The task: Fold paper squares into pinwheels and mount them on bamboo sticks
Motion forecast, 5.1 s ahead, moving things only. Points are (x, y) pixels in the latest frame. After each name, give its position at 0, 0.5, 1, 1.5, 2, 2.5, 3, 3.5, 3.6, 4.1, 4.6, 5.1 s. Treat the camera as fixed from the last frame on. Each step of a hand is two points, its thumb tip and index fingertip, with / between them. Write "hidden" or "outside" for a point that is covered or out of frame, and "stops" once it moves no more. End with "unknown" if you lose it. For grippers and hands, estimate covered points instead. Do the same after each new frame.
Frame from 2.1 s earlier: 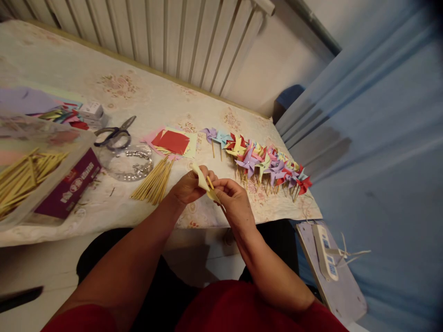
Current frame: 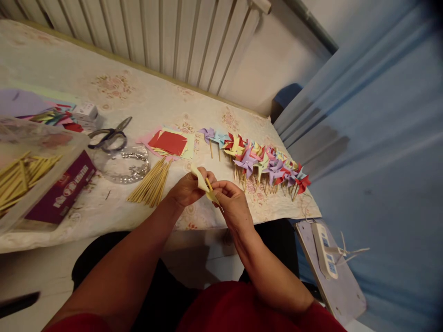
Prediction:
yellow paper pinwheel on a bamboo stick: (205, 185) (205, 185) (206, 185) (206, 185) (206, 184) (206, 185) (206, 184) (208, 184) (206, 183) (203, 181) (208, 183) (202, 171)
left hand: (207, 179)/(200, 184) (207, 179)/(200, 183) (208, 180)/(201, 184) (208, 181)/(201, 184) (207, 180)/(201, 183) (208, 179)/(201, 183) (207, 180)/(201, 183) (210, 181)/(203, 182) (210, 180)/(203, 181) (207, 176)/(202, 180) (209, 177)/(205, 177) (205, 170)/(202, 168)
right hand: (211, 192)/(211, 188) (212, 190)/(211, 188) (212, 191)/(211, 188) (212, 191)/(212, 188) (212, 190)/(212, 187) (211, 190)/(212, 187) (211, 190)/(212, 187) (212, 190)/(211, 187) (212, 189)/(211, 187) (210, 189)/(208, 188) (212, 188)/(210, 186) (215, 197)/(214, 200)

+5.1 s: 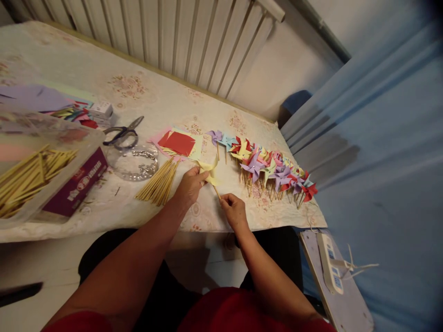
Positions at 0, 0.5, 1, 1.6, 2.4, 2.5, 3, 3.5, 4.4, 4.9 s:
yellow paper pinwheel on a bamboo stick: (210, 172) (216, 172) (217, 171) (217, 171) (218, 171) (218, 170) (218, 170) (219, 170) (210, 162) (212, 157)
left hand: (213, 172)/(210, 169) (205, 165)/(210, 172) (209, 178)/(209, 178) (210, 182)/(210, 184) (218, 184)/(216, 186) (219, 184)/(216, 186) (221, 184)/(217, 186) (220, 191)/(218, 189) (215, 184)/(213, 186) (213, 182)/(211, 184)
right hand: (221, 199)/(219, 202) (224, 197)/(222, 200) (225, 197)/(222, 198) (224, 197)/(222, 198) (223, 198)/(221, 197) (223, 198)/(221, 197) (222, 198)/(221, 197) (223, 197)/(222, 196) (215, 191)/(214, 193) (217, 187)/(216, 192)

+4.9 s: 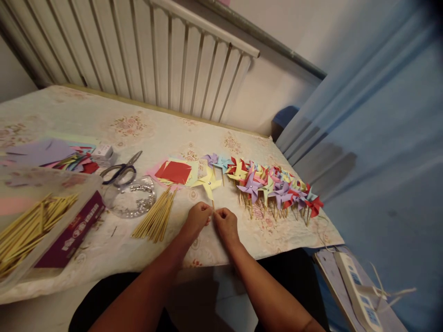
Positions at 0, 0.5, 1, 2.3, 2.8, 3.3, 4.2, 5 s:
yellow paper pinwheel on a bamboo stick: (209, 183) (217, 163) (217, 160) (215, 161) stops
left hand: (212, 209)/(210, 211) (211, 209)/(211, 211) (213, 211)/(211, 213) (215, 216)/(213, 217) (215, 216)/(214, 218) (214, 216)/(213, 218) (197, 227)/(202, 225) (205, 224)/(200, 210)
right hand: (217, 213)/(217, 219) (221, 190)/(218, 192) (221, 182)/(218, 182) (220, 181)/(218, 181) (220, 181)/(218, 180) (222, 181)/(219, 180) (226, 226)/(219, 225) (213, 237)/(204, 229)

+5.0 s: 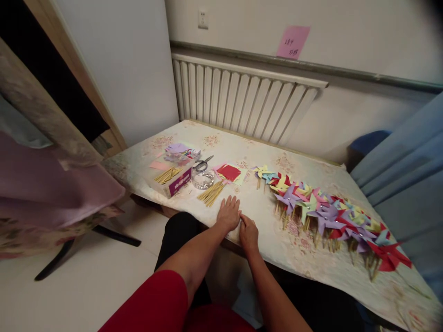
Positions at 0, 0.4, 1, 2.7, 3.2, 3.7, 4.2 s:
red paper square: (230, 172) (230, 172) (230, 172) (230, 171) (233, 169) (247, 159) (242, 180)
left hand: (240, 211)/(240, 201) (238, 209)/(239, 200) (237, 205)/(241, 200) (239, 195)/(240, 197) (239, 195)/(241, 196) (238, 186)/(239, 186) (236, 178)/(240, 181)
right hand: (243, 222)/(238, 214) (241, 218)/(237, 209) (241, 212)/(237, 207) (230, 177)/(230, 173) (238, 169)/(236, 172) (253, 162)/(252, 163) (249, 182)/(251, 182)

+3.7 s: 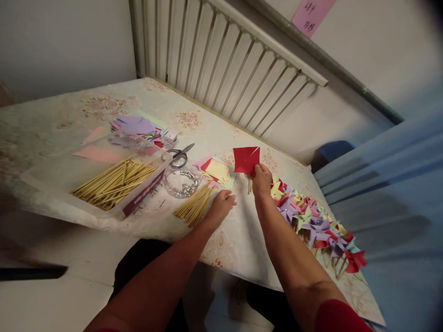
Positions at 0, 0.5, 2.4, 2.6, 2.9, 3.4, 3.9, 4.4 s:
red paper square: (246, 160) (243, 190) (240, 244) (242, 244) (241, 237) (247, 241) stops
right hand: (256, 165)/(252, 165) (253, 194)/(252, 193) (258, 252)/(255, 245) (260, 252)/(256, 245) (264, 254)/(259, 246) (273, 253)/(266, 246) (241, 251)/(243, 232) (244, 250)/(247, 230)

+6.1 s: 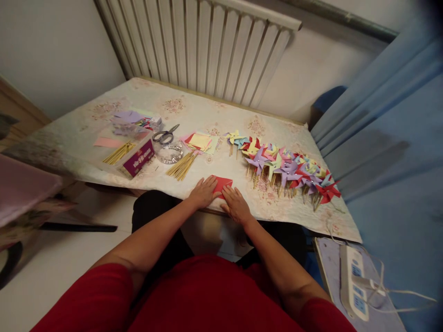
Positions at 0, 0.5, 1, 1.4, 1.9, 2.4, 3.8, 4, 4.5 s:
left hand: (220, 193)/(219, 182) (216, 188)/(216, 178) (215, 189)/(217, 177) (215, 188)/(217, 177) (214, 189)/(217, 178) (214, 190)/(217, 177) (207, 173)/(208, 165) (215, 163)/(213, 156) (224, 171)/(222, 162)
right hand: (221, 204)/(220, 191) (221, 206)/(220, 191) (224, 213)/(225, 197) (236, 209)/(235, 198) (224, 165)/(223, 161) (217, 171)/(220, 163) (224, 193)/(222, 184) stops

